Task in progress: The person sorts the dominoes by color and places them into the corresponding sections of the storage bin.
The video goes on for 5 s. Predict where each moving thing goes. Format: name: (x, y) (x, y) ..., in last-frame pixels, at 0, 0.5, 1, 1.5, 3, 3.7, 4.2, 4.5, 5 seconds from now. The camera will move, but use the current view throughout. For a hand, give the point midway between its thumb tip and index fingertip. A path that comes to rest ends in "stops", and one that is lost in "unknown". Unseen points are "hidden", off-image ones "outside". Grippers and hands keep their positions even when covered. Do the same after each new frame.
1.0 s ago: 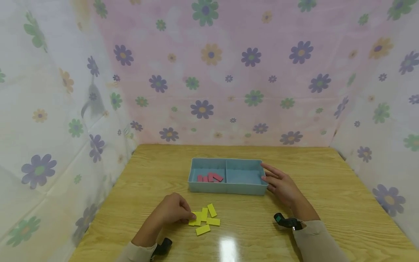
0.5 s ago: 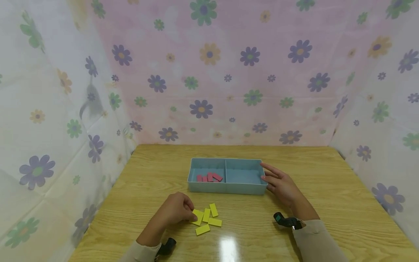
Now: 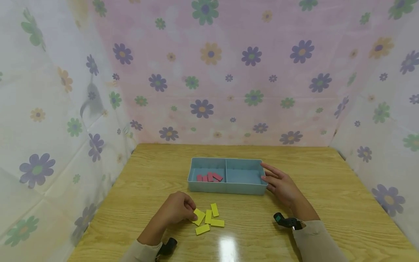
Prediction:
yellow domino: (198, 213) (197, 213) (200, 208) (209, 199) (235, 174) (246, 169) (256, 170) stops
left hand: (200, 216) (201, 216) (204, 209) (213, 202) (240, 175) (252, 170) (261, 171) stops

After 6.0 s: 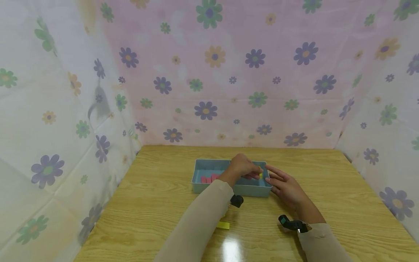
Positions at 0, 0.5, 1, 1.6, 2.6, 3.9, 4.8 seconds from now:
left hand: (265, 172) (264, 171) (256, 167) (250, 167) (232, 182) (225, 199) (223, 206)

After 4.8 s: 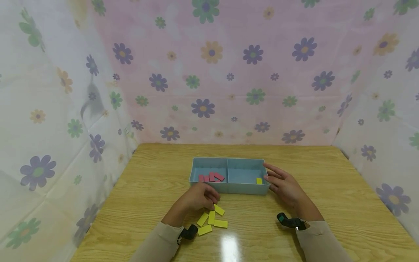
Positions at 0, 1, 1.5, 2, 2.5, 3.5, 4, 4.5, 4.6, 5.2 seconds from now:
yellow domino: (219, 210) (219, 211) (219, 208) (221, 206) (223, 204) (232, 190) (236, 181) (242, 173) (243, 173) (249, 170)
left hand: (221, 205) (222, 212) (222, 211) (224, 208) (227, 205) (236, 192) (240, 182) (246, 175) (247, 174) (253, 171)

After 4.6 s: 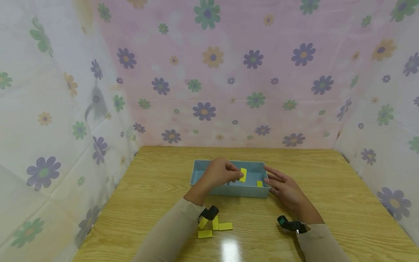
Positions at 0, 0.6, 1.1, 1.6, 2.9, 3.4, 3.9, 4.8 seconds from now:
yellow domino: (243, 175) (249, 173) (253, 171) (258, 173) (257, 176) (258, 176) (257, 176) (254, 185)
left hand: (247, 176) (253, 173) (258, 173) (262, 175) (261, 177) (262, 177) (261, 177) (259, 175)

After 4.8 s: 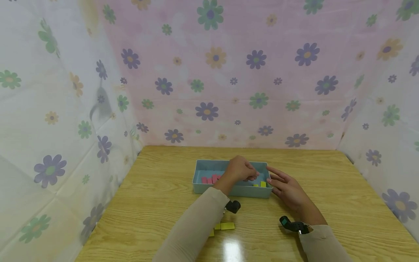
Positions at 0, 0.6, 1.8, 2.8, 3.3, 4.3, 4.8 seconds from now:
left hand: (262, 175) (258, 175) (245, 186) (227, 205) (218, 213) (213, 217) (212, 216)

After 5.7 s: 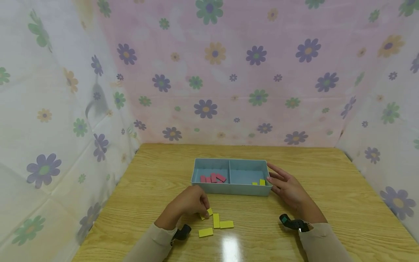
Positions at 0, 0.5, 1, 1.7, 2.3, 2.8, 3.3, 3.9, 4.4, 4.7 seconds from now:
yellow domino: (208, 213) (209, 210) (211, 206) (221, 195) (230, 189) (237, 182) (245, 176) (250, 175) (255, 174) (259, 173)
left hand: (212, 215) (213, 211) (215, 207) (224, 199) (235, 190) (242, 182) (249, 175) (255, 174) (260, 173) (263, 172)

